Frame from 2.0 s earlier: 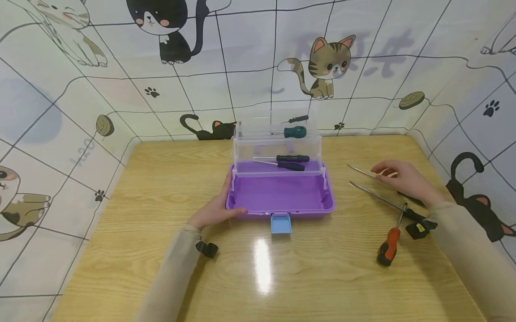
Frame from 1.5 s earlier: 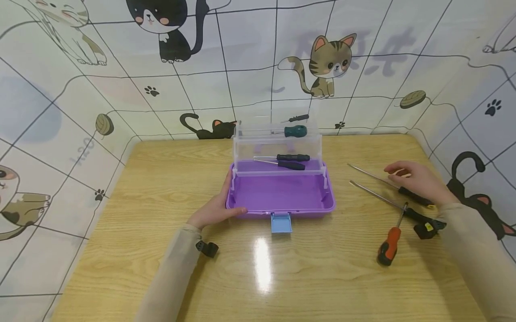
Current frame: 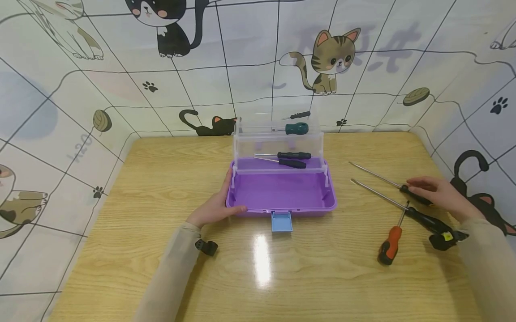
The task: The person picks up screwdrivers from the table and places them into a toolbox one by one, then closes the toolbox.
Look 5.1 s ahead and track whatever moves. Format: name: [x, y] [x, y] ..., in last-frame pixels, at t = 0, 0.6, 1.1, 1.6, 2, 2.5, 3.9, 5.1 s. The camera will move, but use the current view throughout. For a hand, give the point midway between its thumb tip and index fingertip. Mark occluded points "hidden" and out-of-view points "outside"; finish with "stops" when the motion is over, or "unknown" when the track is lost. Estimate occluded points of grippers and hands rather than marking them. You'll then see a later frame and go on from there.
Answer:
thin screwdriver with black and yellow handle: [404, 189] [404, 188] [405, 188] [404, 184] [401, 185] [395, 180] [380, 176] [358, 181]
right hand: [412, 184] [409, 189] [411, 190] [410, 185] [407, 185] [402, 181] [390, 177] [366, 181]

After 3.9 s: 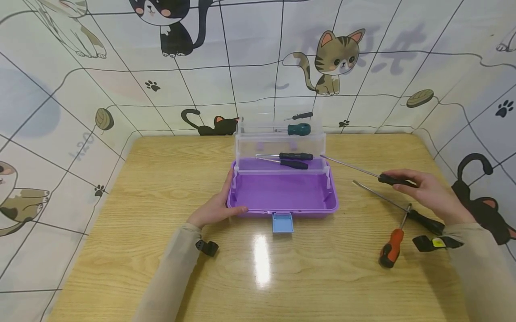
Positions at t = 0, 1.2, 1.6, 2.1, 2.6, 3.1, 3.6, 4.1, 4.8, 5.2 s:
thin screwdriver with black and yellow handle: [383, 178] [360, 183] [352, 185] [342, 187] [332, 186] [323, 187] [314, 191] [304, 195] [299, 202] [298, 204]
right hand: [393, 179] [368, 183] [360, 185] [350, 186] [340, 186] [332, 188] [323, 191] [312, 196] [308, 202] [307, 203]

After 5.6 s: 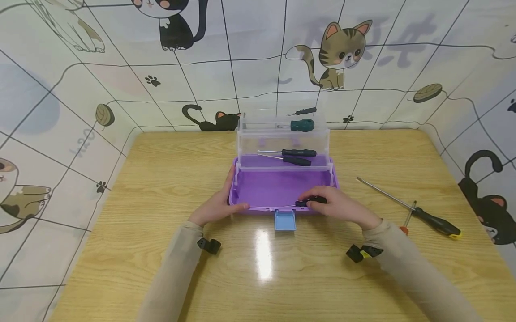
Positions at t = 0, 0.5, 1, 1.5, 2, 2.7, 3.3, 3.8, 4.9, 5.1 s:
right hand: [307, 202] [311, 200] [324, 194] [339, 192] [353, 194] [377, 200] [397, 208] [410, 212] [431, 214] [434, 212]

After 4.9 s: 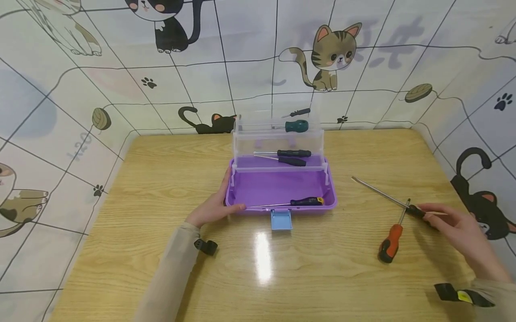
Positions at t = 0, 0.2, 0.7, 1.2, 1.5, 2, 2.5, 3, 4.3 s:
large flathead screwdriver with black and yellow handle: [411, 209] [411, 209] [413, 208] [413, 207] [413, 207] [410, 207] [411, 207] [410, 202] [396, 193]
right hand: [424, 211] [427, 209] [425, 208] [422, 211] [420, 210] [422, 211] [421, 211] [419, 210] [410, 203]

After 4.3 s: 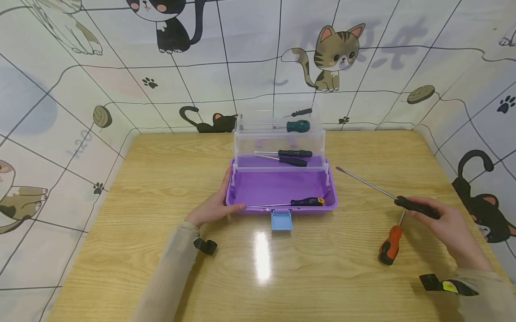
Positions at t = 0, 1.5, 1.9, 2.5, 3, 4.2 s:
large flathead screwdriver with black and yellow handle: [401, 201] [373, 198] [363, 193] [349, 190] [334, 189] [302, 187]
right hand: [411, 205] [383, 201] [373, 196] [358, 192] [343, 191] [312, 188]

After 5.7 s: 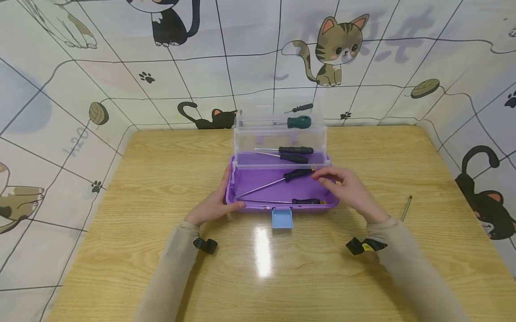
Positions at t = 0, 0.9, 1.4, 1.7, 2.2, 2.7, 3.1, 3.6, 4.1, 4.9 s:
screwdriver with orange and black handle: [404, 216] [404, 216] [404, 216] [404, 216] [404, 216] [404, 216] [404, 216] [404, 216] [395, 236] [393, 234]
right hand: [319, 179] [337, 180] [349, 184] [355, 185] [365, 191] [376, 197] [386, 202] [400, 212] [403, 226] [397, 229]

